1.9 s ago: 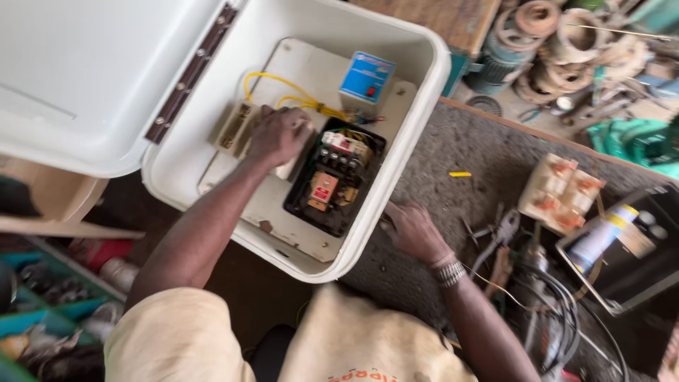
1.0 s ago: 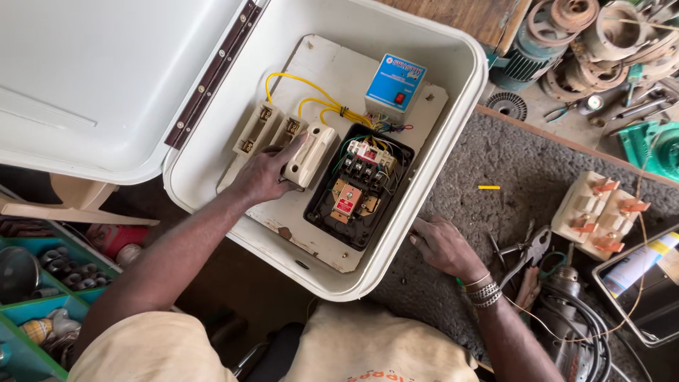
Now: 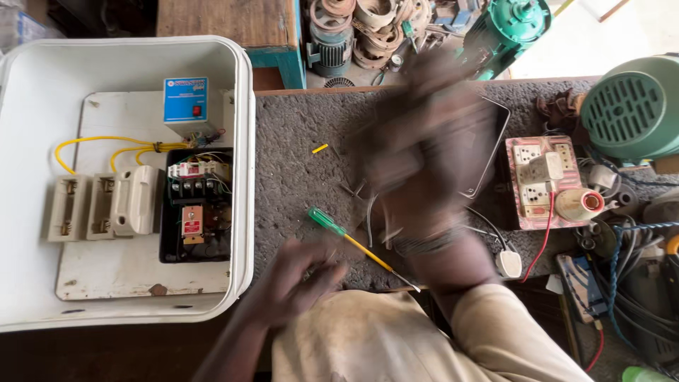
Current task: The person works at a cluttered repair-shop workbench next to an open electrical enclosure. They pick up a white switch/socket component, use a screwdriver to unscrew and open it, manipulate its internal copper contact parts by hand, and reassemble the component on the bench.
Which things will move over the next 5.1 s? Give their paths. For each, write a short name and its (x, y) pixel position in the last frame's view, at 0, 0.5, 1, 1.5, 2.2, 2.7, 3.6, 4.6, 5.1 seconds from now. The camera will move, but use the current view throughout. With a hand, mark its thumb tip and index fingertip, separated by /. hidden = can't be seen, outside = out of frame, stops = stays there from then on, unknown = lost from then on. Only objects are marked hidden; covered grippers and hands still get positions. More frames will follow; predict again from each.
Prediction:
white porcelain fuse carrier with copper contacts: (386, 129) (386, 129) (386, 129) (386, 126) (326, 190) (327, 190) (361, 180) (320, 184) (319, 189)
thin copper fuse wire: (389, 248) (370, 266) (321, 263) (318, 283) (316, 264) (317, 257) (341, 254) (319, 238) (314, 236)
left hand: (344, 275)/(340, 256) (260, 344)/(248, 295) (327, 181)/(330, 180) (331, 220)/(334, 218) (311, 183)/(309, 173) (321, 185)/(315, 169) (319, 194)/(328, 161) (300, 173)/(301, 150) (297, 176)/(305, 153)
right hand: (449, 102)/(428, 97) (362, 133)/(356, 135) (356, 159)/(353, 152) (372, 132)/(388, 95) (326, 177)/(323, 161) (329, 172)/(318, 159) (389, 191)/(350, 185) (322, 215)/(324, 164) (319, 223)/(321, 175)

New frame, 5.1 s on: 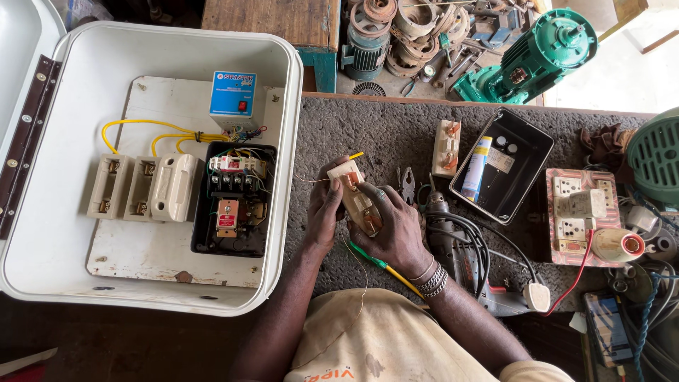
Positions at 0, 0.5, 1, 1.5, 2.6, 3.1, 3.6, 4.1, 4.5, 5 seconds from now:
thin copper fuse wire: (346, 244) (346, 245) (348, 245) (324, 177) (345, 206) (335, 184) (336, 201) (337, 219) (338, 235) (347, 238)
left hand: (336, 182)/(344, 159) (328, 182)/(341, 162) (323, 190)/(338, 160) (329, 176)/(307, 160) (359, 200)/(349, 178) (357, 203)/(352, 183) (342, 149)/(323, 120) (339, 118)/(326, 86) (340, 135)/(339, 117) (353, 186)/(346, 168)
right hand: (352, 231)/(361, 183) (353, 232)/(359, 184) (353, 231)/(359, 188) (351, 225)/(362, 186) (363, 219)/(367, 177) (364, 221)/(368, 179) (354, 229)/(372, 176) (364, 233)/(372, 188) (361, 230)/(372, 187) (365, 217)/(375, 209)

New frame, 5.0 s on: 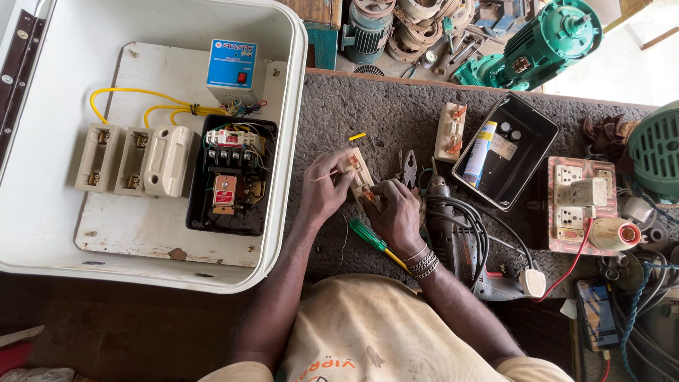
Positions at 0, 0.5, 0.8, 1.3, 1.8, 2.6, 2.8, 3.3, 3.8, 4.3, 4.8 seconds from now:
white porcelain fuse carrier with copper contacts: (361, 178) (364, 174) (382, 176) (353, 201) (362, 197) (361, 193) (349, 180) (350, 182) (351, 184) (353, 188) (348, 182)
screwdriver with green handle and yellow shaft: (394, 257) (394, 257) (394, 257) (403, 267) (481, 205) (426, 186) (483, 212) (428, 224) (399, 227) (419, 181) (392, 172)
thin copper fuse wire: (345, 221) (337, 214) (333, 200) (332, 219) (332, 242) (334, 233) (335, 225) (335, 228) stops
left hand: (353, 169)/(347, 149) (341, 162)/(298, 141) (348, 204)/(308, 179) (349, 199)/(361, 179) (350, 182)/(353, 164) (347, 153)/(365, 147) (325, 138)/(354, 146) (328, 145)/(348, 152) (333, 152)/(353, 155) (335, 157)/(354, 160) (324, 150)/(343, 152)
right hand: (364, 200)/(375, 192) (362, 199)/(380, 170) (377, 197)/(398, 181) (372, 241)/(382, 218) (523, 188)/(521, 162) (436, 177)/(412, 188) (491, 222)/(458, 222) (420, 222)/(409, 223) (388, 216)/(383, 222) (410, 179)/(405, 189) (377, 165)/(384, 153)

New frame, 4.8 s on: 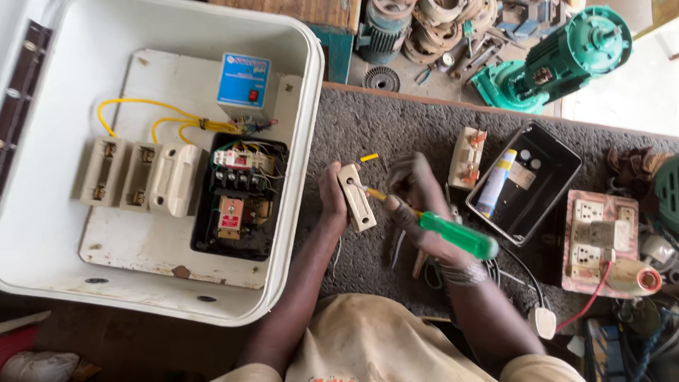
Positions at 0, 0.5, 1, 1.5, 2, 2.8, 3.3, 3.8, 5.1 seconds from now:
white porcelain fuse carrier with copper contacts: (356, 197) (359, 185) (360, 164) (356, 169) (358, 170) (360, 171) (362, 169) (362, 169) (356, 170)
screwdriver with green handle and yellow shaft: (405, 209) (432, 233) (430, 217) (415, 233) (413, 221) (429, 224) (427, 221) (429, 217) (415, 235)
left hand: (333, 163)/(353, 166) (342, 147)/(356, 155) (356, 134)/(361, 142) (351, 147)/(358, 148) (350, 145)/(356, 147) (358, 148)/(364, 149) (363, 150)/(366, 150) (362, 150)/(366, 149) (353, 151)/(359, 150)
right hand: (389, 202)/(398, 186) (524, 332)/(430, 221) (454, 261)/(450, 233) (443, 274)/(430, 243) (451, 269)/(440, 235) (456, 255)/(447, 227) (453, 265)/(442, 236) (457, 258)/(448, 237) (433, 261)/(423, 239)

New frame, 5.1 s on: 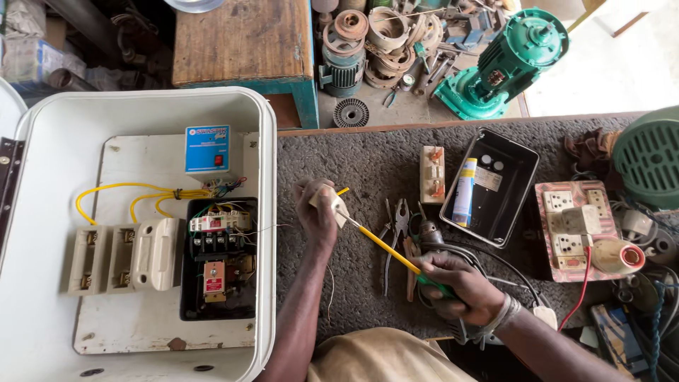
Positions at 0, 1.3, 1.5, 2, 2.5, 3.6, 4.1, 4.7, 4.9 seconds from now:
white porcelain fuse carrier with copper contacts: (332, 206) (333, 210) (338, 208) (340, 208) (339, 207) (341, 202) stops
screwdriver with green handle and yellow shaft: (400, 258) (407, 262) (414, 250) (415, 252) (414, 251) (415, 253) (414, 260) (412, 262) (413, 253)
thin copper fuse wire: (331, 274) (332, 279) (334, 283) (333, 284) (332, 283) (285, 239) (335, 282) (334, 274) (335, 274)
left hand: (325, 189)/(332, 186) (328, 195)/(336, 189) (331, 194)/(338, 189) (331, 196)/(336, 187) (332, 198)/(316, 181) (321, 187)/(323, 185) (326, 179)/(333, 177) stops
right hand: (423, 281)/(409, 260) (435, 288)/(425, 262) (446, 285)/(436, 259) (450, 279)/(443, 256) (446, 274)/(438, 256) (445, 280)/(438, 259) (438, 285)/(426, 264) (438, 290)/(423, 270) (443, 285)/(433, 263)

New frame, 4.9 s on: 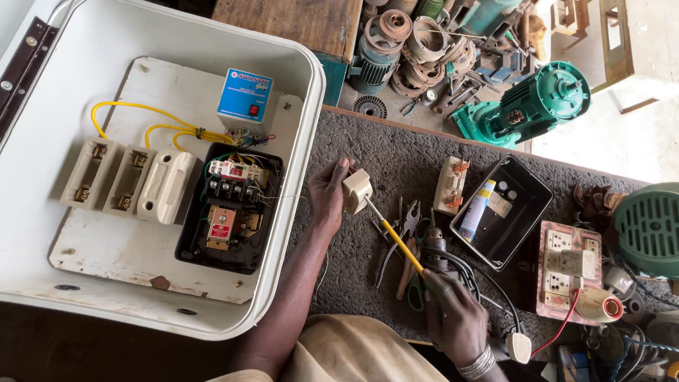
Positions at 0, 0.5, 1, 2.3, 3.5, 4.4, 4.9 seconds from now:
white porcelain fuse carrier with copper contacts: (356, 191) (359, 190) (358, 191) (353, 191) (371, 205) stops
screwdriver with green handle and yellow shaft: (410, 256) (411, 260) (409, 267) (409, 262) (402, 183) (398, 178) (450, 262)
thin copper fuse wire: (327, 257) (327, 259) (326, 258) (326, 257) (327, 254) (329, 254) (324, 240)
left hand: (345, 164)/(350, 162) (347, 162)/(354, 161) (348, 163)/(354, 162) (340, 165)/(348, 162) (360, 190)/(367, 177) (362, 186)/(370, 179) (390, 232)/(356, 182)
right hand: (430, 293)/(427, 270) (434, 293)/(428, 273) (434, 291)/(422, 280) (441, 284)/(427, 274) (363, 222)/(389, 189) (361, 222)/(388, 187) (449, 305)/(458, 271)

